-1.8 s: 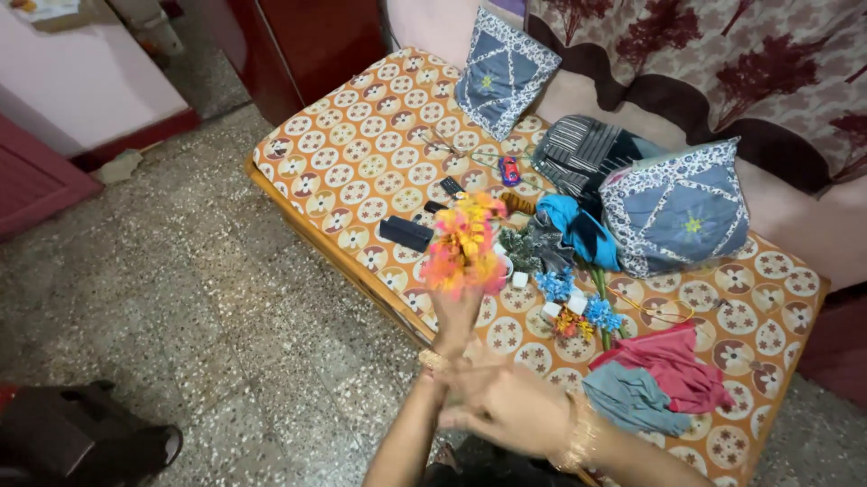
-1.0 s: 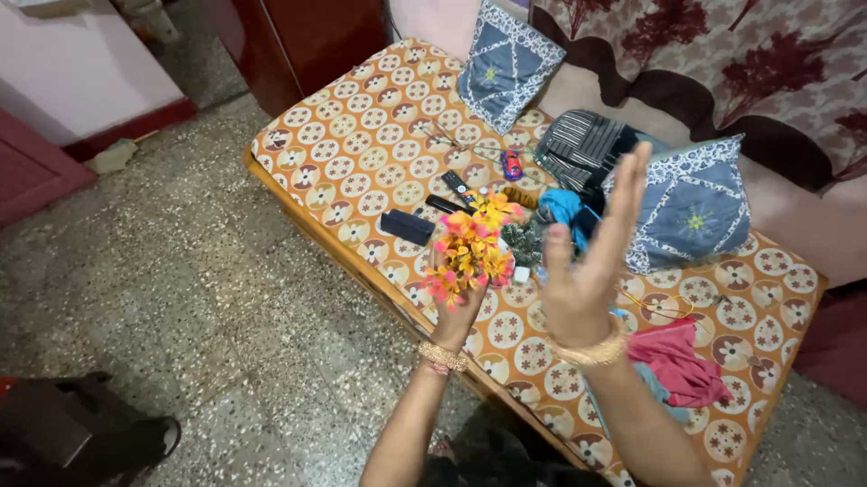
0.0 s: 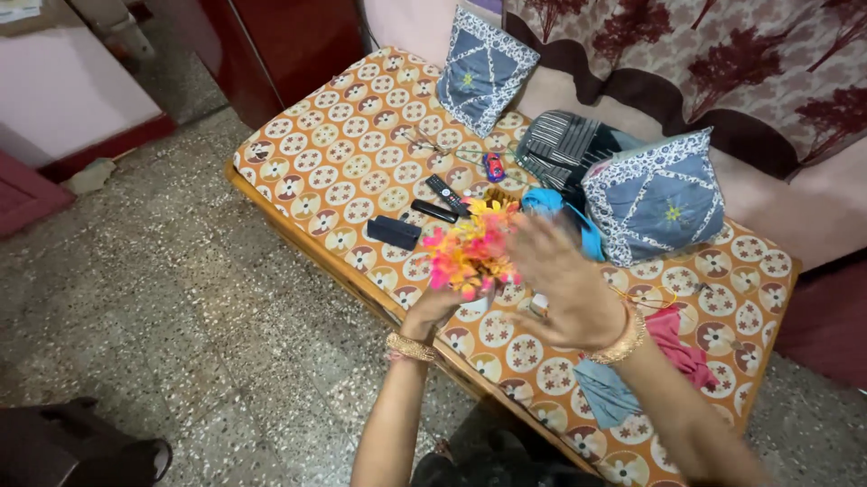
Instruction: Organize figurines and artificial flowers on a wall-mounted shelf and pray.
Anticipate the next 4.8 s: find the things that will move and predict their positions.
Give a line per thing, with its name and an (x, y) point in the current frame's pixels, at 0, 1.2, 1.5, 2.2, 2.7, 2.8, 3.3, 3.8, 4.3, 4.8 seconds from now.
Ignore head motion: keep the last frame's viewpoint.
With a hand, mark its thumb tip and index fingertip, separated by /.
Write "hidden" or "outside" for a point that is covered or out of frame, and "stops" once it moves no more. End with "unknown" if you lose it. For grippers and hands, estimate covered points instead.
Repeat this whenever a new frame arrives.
orange-pink artificial flowers in white pot: (473, 252) (351, 306) (306, 388) outside hidden hidden hidden hidden hidden hidden
left hand: (475, 297)/(488, 266) (398, 320)/(374, 296) (359, 401)/(305, 377) outside unknown
right hand: (504, 306)/(503, 238) (462, 419)/(443, 415) (407, 436)/(383, 390) outside outside outside unknown

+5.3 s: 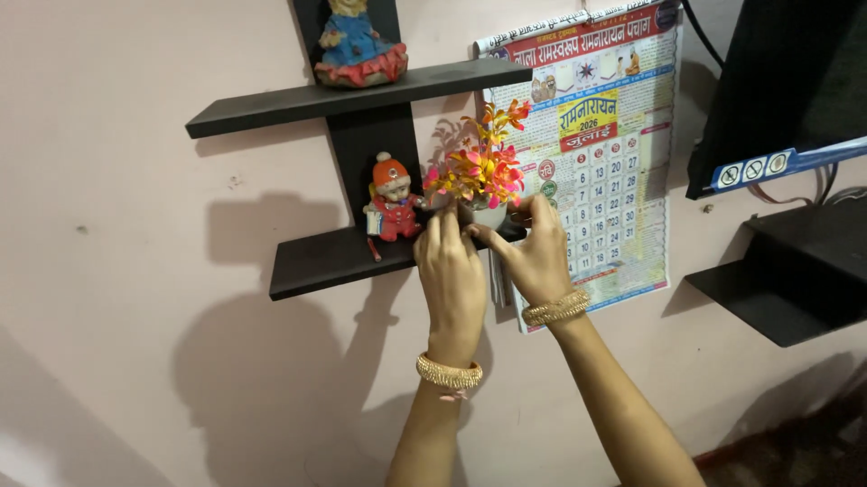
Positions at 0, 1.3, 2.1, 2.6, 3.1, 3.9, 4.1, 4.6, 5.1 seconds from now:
orange-pink artificial flowers in white pot: (482, 173) (479, 175) (478, 192) (478, 192) (478, 192) hidden hidden hidden hidden
left hand: (467, 231)/(454, 199) (478, 241)/(452, 206) (496, 276)/(472, 232) (569, 429)/(539, 362) outside unknown
right hand: (474, 230)/(514, 215) (503, 240)/(506, 215) (529, 271)/(518, 235) (589, 423)/(553, 362) outside unknown

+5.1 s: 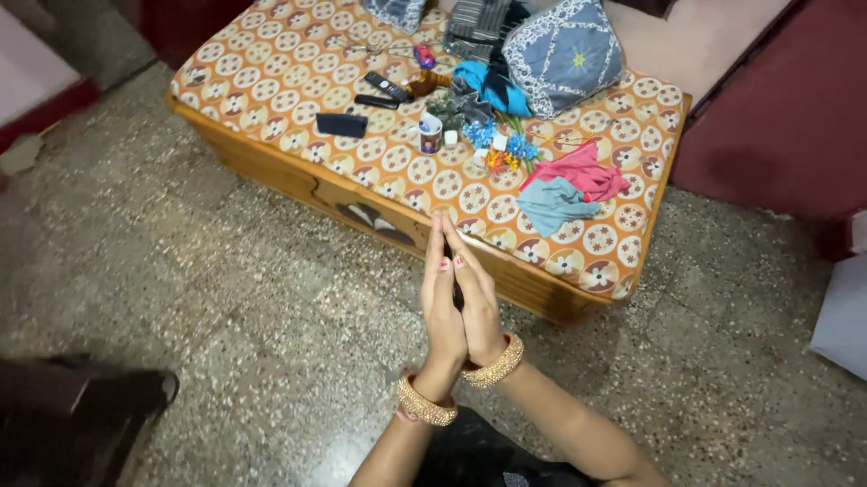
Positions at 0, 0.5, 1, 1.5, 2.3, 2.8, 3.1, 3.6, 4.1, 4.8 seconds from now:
orange-pink artificial flowers in white pot: (497, 161) (497, 161) (497, 161) (497, 161) (497, 170) (492, 170) (486, 122) outside outside outside
left hand: (443, 264)/(437, 220) (423, 130)/(431, 102) (434, 91)/(440, 72) (468, 102)/(470, 96) (453, 124)/(459, 124) (476, 107)/(484, 108) (472, 101)/(479, 100) outside outside outside
right hand: (463, 258)/(446, 220) (435, 123)/(434, 96) (443, 84)/(443, 65) (491, 163)/(490, 156) (494, 181)/(493, 177) (488, 173)/(490, 173) (489, 141)/(489, 140) outside outside (460, 38)/(443, 17)

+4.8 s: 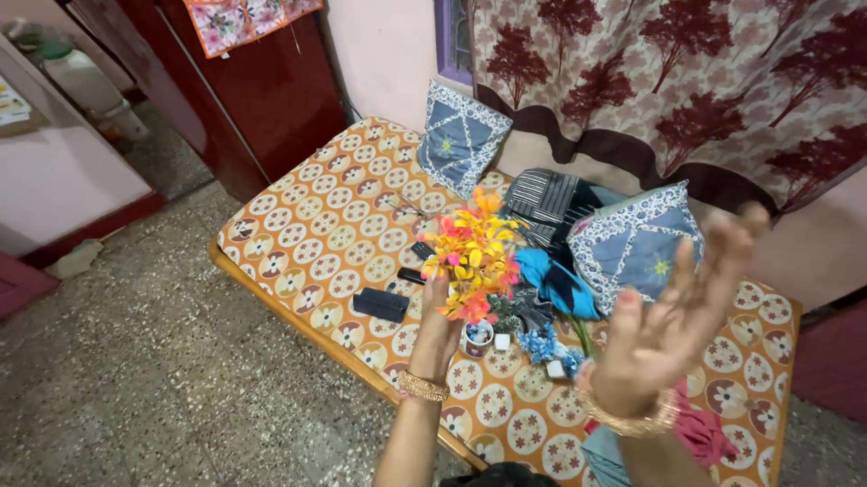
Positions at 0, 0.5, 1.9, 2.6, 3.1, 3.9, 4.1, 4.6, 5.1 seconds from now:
orange-pink artificial flowers in white pot: (471, 257) (473, 263) (447, 261) (436, 270) (435, 271) (458, 287) (444, 279) (451, 277) (446, 265)
left hand: (441, 272)/(454, 254) (439, 272)/(458, 257) (420, 274)/(443, 278) (417, 276)/(437, 280) (397, 279)/(437, 279) (411, 280)/(436, 269) (402, 269)/(445, 257) (404, 277)/(435, 264) (400, 280)/(424, 263)
right hand: (532, 379)/(511, 350) (534, 351)/(539, 307) (484, 441)/(458, 398) (525, 323)/(549, 247) (532, 350)/(517, 311) (617, 355)/(621, 325) (496, 475)/(472, 449) (474, 431)/(452, 404) (484, 342)/(524, 287)

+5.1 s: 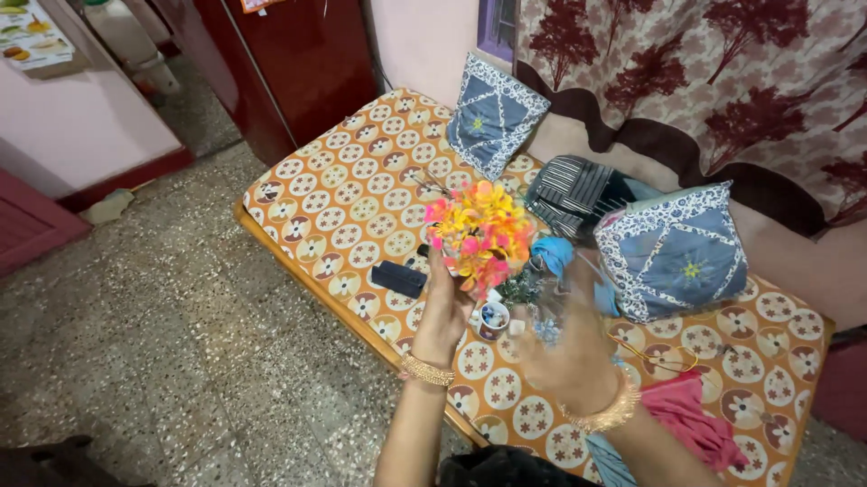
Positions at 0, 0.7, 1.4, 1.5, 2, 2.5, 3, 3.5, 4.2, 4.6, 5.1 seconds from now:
orange-pink artificial flowers in white pot: (478, 238) (468, 245) (469, 238) (475, 240) (475, 240) (476, 231) (479, 237) (460, 244) (271, 385) outside outside
left hand: (432, 248)/(456, 234) (445, 268)/(461, 237) (449, 262)/(462, 251) (468, 275)/(471, 247) (441, 252)/(471, 235) (456, 244)/(460, 227) (447, 256)/(466, 245) (428, 268)/(453, 252) (275, 449)/(272, 411) outside outside
right hand: (520, 315)/(570, 263) (503, 415)/(477, 382) (536, 409)/(528, 325) (590, 287)/(618, 233) (535, 340)/(497, 291) (473, 478)/(446, 464) (524, 256)/(558, 198) (525, 280)/(522, 257) (322, 440)/(310, 395) outside outside

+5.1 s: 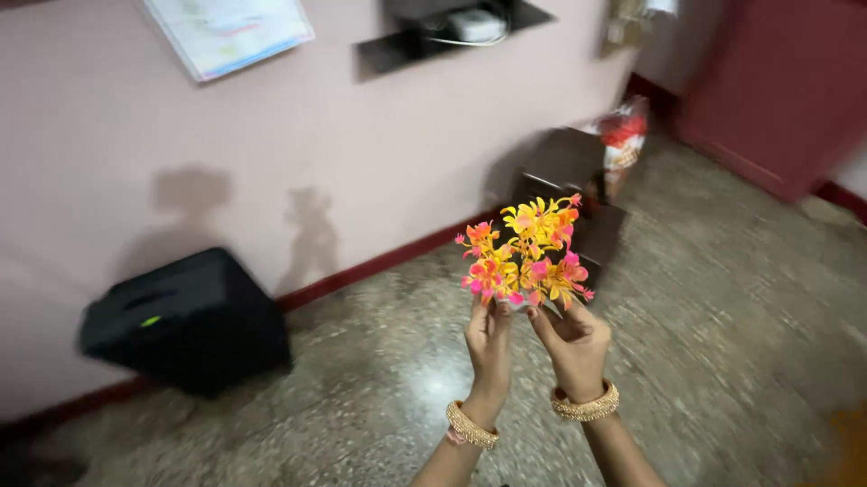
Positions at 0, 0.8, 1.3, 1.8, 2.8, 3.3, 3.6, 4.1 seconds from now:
orange-pink artificial flowers in white pot: (524, 258) (308, 156) (165, 128) (71, 91) outside outside stops
left hand: (503, 303)/(502, 280) (308, 191)/(302, 183) (164, 158)/(164, 152) (72, 126)/(73, 117) outside outside outside outside
right hand: (533, 313)/(541, 285) (332, 190)/(331, 174) (193, 157)/(193, 140) (92, 122)/(93, 103) (20, 42)/(22, 25) outside outside outside

